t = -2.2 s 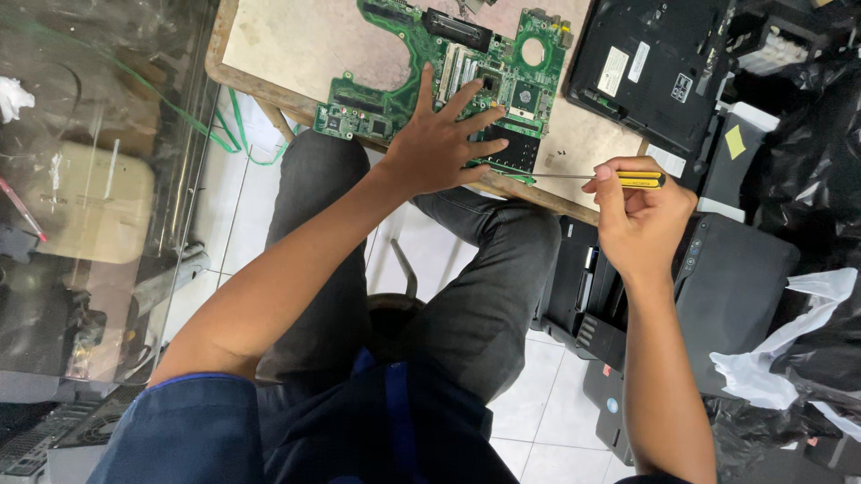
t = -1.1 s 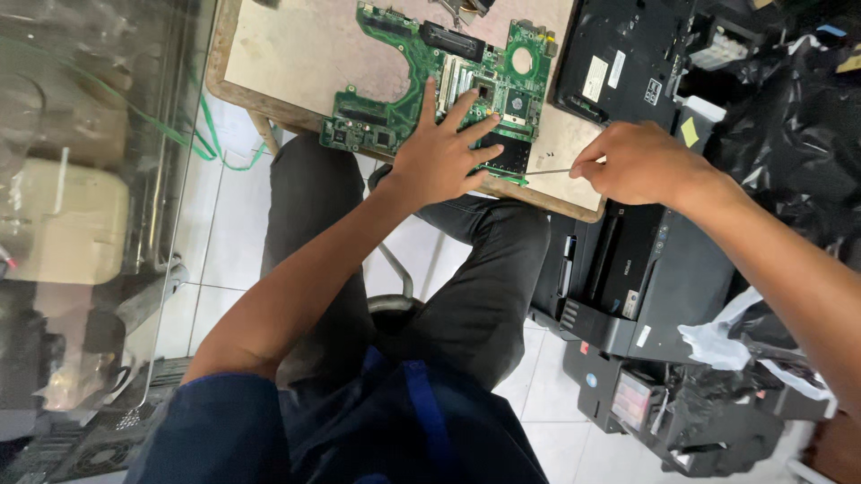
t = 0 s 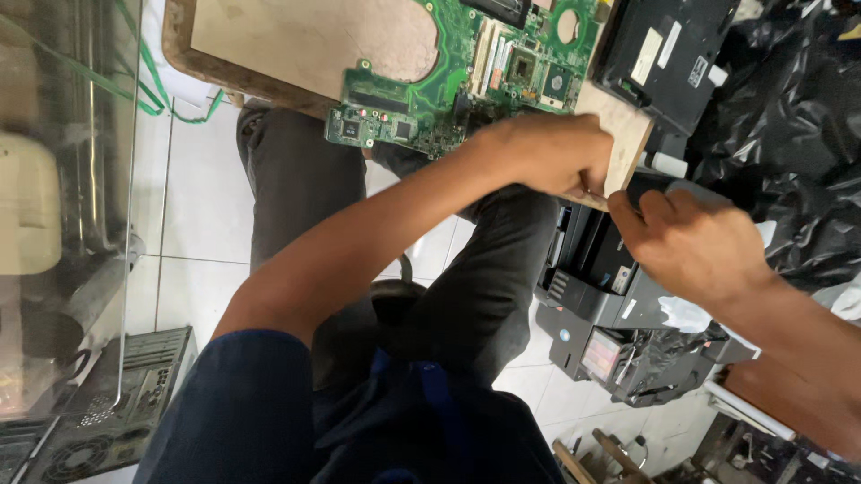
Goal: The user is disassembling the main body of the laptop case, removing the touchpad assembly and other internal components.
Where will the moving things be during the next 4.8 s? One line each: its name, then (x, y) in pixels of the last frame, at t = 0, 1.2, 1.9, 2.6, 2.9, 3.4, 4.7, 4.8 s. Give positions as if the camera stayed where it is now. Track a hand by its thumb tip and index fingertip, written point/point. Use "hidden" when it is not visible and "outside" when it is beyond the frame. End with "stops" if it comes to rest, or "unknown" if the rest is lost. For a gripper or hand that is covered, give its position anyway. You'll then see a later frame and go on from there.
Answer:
long thin screwdriver with yellow striped handle: (605, 199) hidden (649, 217) (637, 200) (621, 182) (623, 183) (616, 191) (611, 186)
left hand: (570, 180)/(586, 201) (570, 124)/(592, 132) (617, 204)/(588, 197) (524, 169)/(539, 123) (520, 173)/(545, 120) (525, 172)/(546, 120) (571, 182)/(566, 191) (570, 180)/(570, 186)
right hand: (659, 214)/(629, 206) (631, 184)/(631, 186) (635, 197)/(634, 222) (627, 192)/(615, 203) (627, 184)/(653, 211) (617, 187)/(649, 194) (628, 188)/(608, 207) (628, 185)/(606, 199)

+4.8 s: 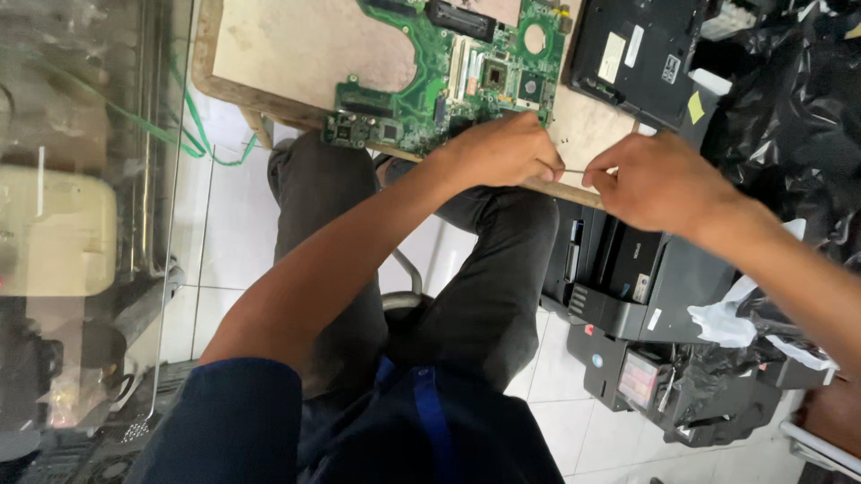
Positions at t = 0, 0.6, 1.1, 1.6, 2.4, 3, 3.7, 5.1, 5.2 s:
long thin screwdriver with yellow striped handle: (581, 172) (557, 2) (361, 4) stops
screwdriver with thick yellow and black handle: outside outside outside outside (597, 170) (592, 169) (581, 169) (582, 154) (575, 159)
left hand: (552, 177)/(554, 183) (421, 82)/(438, 89) (313, 11)/(313, 34) (343, 20)/outside (492, 169)/(507, 147) (495, 167)/(514, 154) (489, 161)/(517, 143) (552, 175)/(553, 148) (548, 175)/(555, 150)
right hand: (600, 171)/(587, 190) outside outside outside (601, 157)/(609, 158) (588, 157)/(603, 164) (582, 174)/(569, 163) (578, 150)/(587, 150) (572, 162)/(573, 153)

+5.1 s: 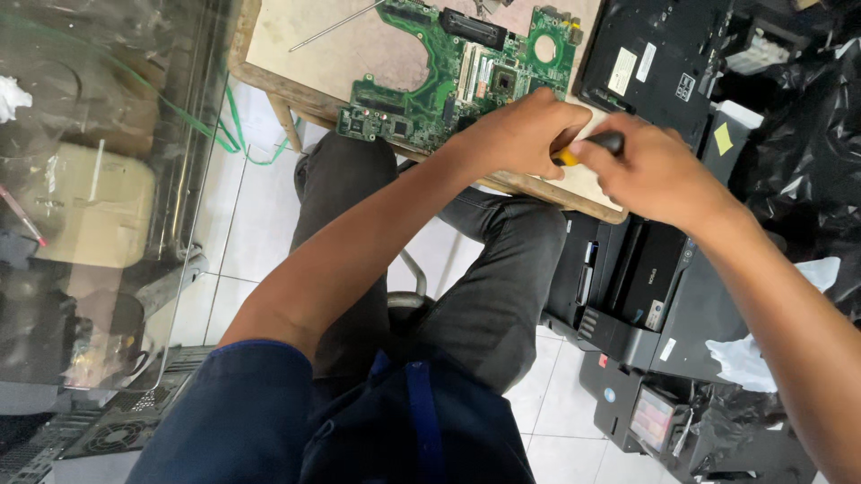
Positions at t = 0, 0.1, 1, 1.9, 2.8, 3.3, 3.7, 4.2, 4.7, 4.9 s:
screwdriver with thick yellow and black handle: (579, 152) (570, 154) (585, 147) (592, 156) (556, 96) (540, 74) (518, 55) (525, 62) (581, 16) outside
left hand: (555, 179)/(556, 151) (551, 180)/(559, 155) (564, 203)/(568, 157) (558, 179)/(547, 153) (552, 137)/(549, 129) (557, 111)/(552, 99) (544, 91)/(540, 80) (543, 101)/(542, 90) (563, 70)/(562, 33) outside
right hand: (575, 149)/(587, 153) (569, 160)/(572, 153) (582, 152)/(578, 134) (590, 163)/(575, 131) (538, 171)/(544, 156) (524, 162)/(536, 150) (513, 154)/(515, 149) (565, 147)/(566, 145) (617, 137)/(614, 129) (591, 115)/(588, 107)

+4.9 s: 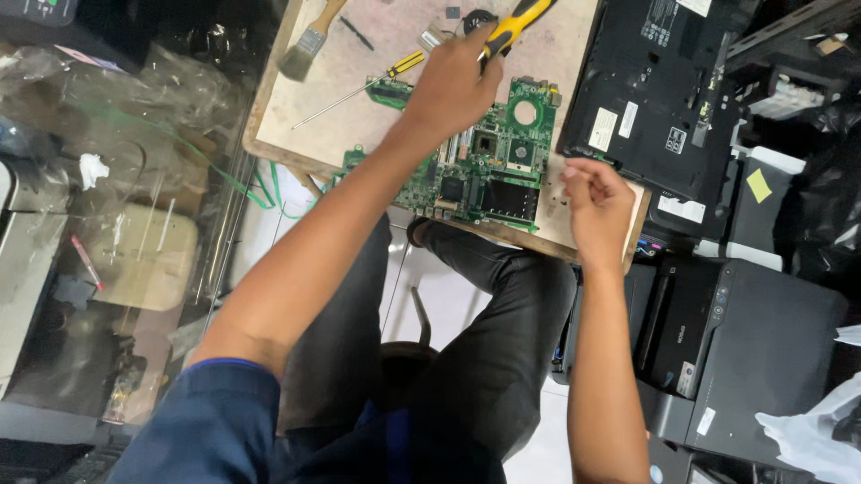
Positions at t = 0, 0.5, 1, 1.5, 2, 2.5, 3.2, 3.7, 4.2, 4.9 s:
green laptop motherboard: (452, 153) (452, 153) (452, 153) (446, 152) (450, 154) (539, 66) (446, 164) (446, 211) (441, 305) (472, 363)
screwdriver with thick yellow and black handle: (509, 30) hidden hidden hidden outside stops
slotted metal card cage: hidden hidden hidden hidden hidden hidden (535, 61) (509, 96) (504, 171) (541, 322)
left hand: (497, 57)/(497, 22) (505, 87)/(519, 53) (499, 99)/(503, 56) (442, 227)/(489, 188) (466, 213)/(509, 191) (482, 76)/(505, 76) (439, 115)/(468, 73) (442, 155)/(469, 123) (438, 261)/(450, 205) (469, 431)/(483, 350)
right hand: (568, 171)/(565, 164) (528, 203)/(536, 175) (550, 219)/(553, 201) (544, 240)/(546, 231) (589, 229)/(571, 221) (532, 158)/(526, 150) (490, 119)/outside (508, 81)/(546, 38) (522, 109)/(528, 141) (612, 240)/(564, 293)

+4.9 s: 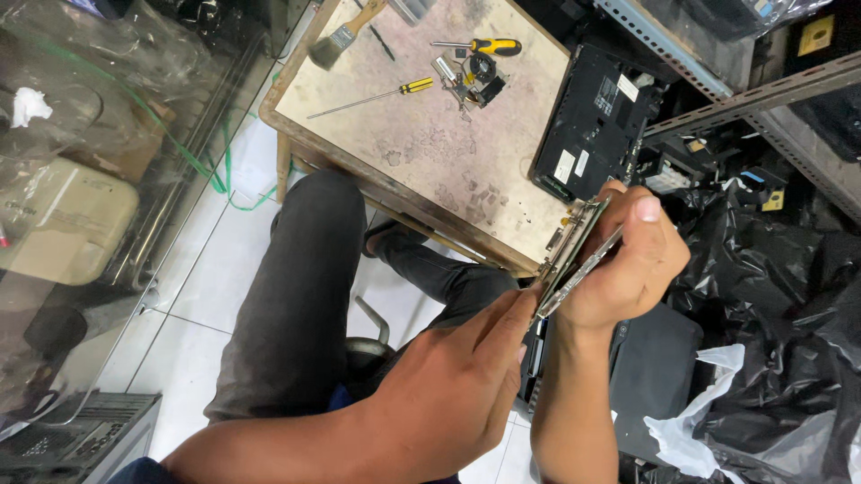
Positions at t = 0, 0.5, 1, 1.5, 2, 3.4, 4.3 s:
green laptop motherboard: (541, 289) (502, 342) (489, 340) (460, 322) (459, 314) (496, 340) (465, 193)
slotted metal card cage: (581, 269) (542, 239) (524, 239) (481, 228) (493, 215) (538, 229) (569, 195)
left hand: (514, 356)/(535, 289) (500, 320)/(524, 267) (488, 309)/(492, 300) (455, 276)/(453, 283) (449, 272)/(445, 284) (472, 289)/(489, 273) (365, 167)/(434, 169)
right hand: (649, 206)/(595, 251) (591, 163)/(571, 223) (573, 160)/(564, 222) (510, 149)/(508, 208) (547, 143)/(540, 152) (552, 260)/(551, 187) (554, 227)/(583, 173)

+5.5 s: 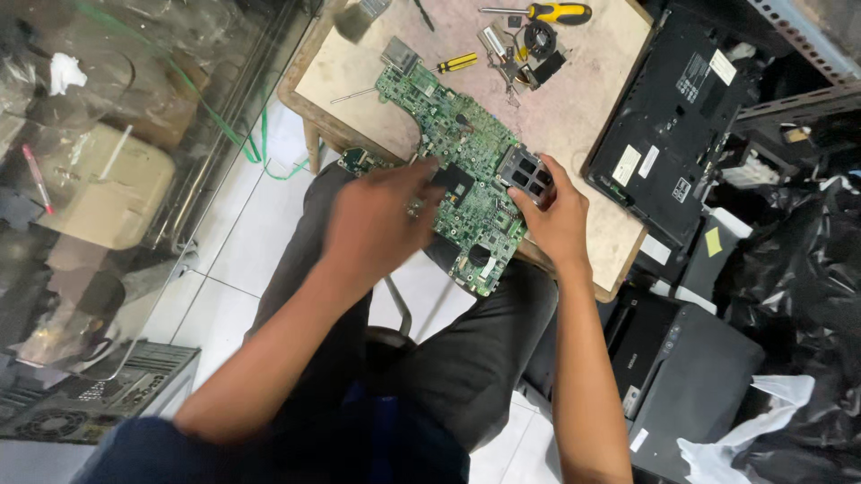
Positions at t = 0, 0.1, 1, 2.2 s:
left hand: (431, 201)/(440, 163) (481, 163)/(503, 147) (491, 161)/(504, 135) (492, 150)/(507, 125)
right hand: (511, 193)/(540, 160) (510, 191)/(539, 155) (541, 155)/(548, 165) (527, 153)/(536, 147)

